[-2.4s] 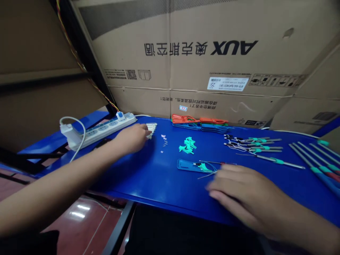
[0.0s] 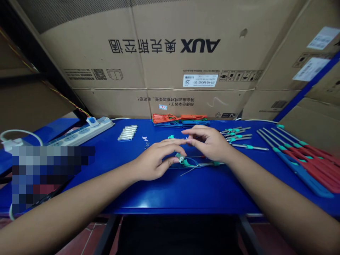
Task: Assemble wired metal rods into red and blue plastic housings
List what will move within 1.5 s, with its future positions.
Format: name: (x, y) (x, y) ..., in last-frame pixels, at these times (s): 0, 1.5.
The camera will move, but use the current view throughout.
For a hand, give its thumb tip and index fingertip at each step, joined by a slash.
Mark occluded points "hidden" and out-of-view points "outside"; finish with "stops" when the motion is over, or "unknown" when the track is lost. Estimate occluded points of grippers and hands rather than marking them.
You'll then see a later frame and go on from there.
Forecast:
left hand: (179, 160)/(185, 158) (173, 155)/(174, 156)

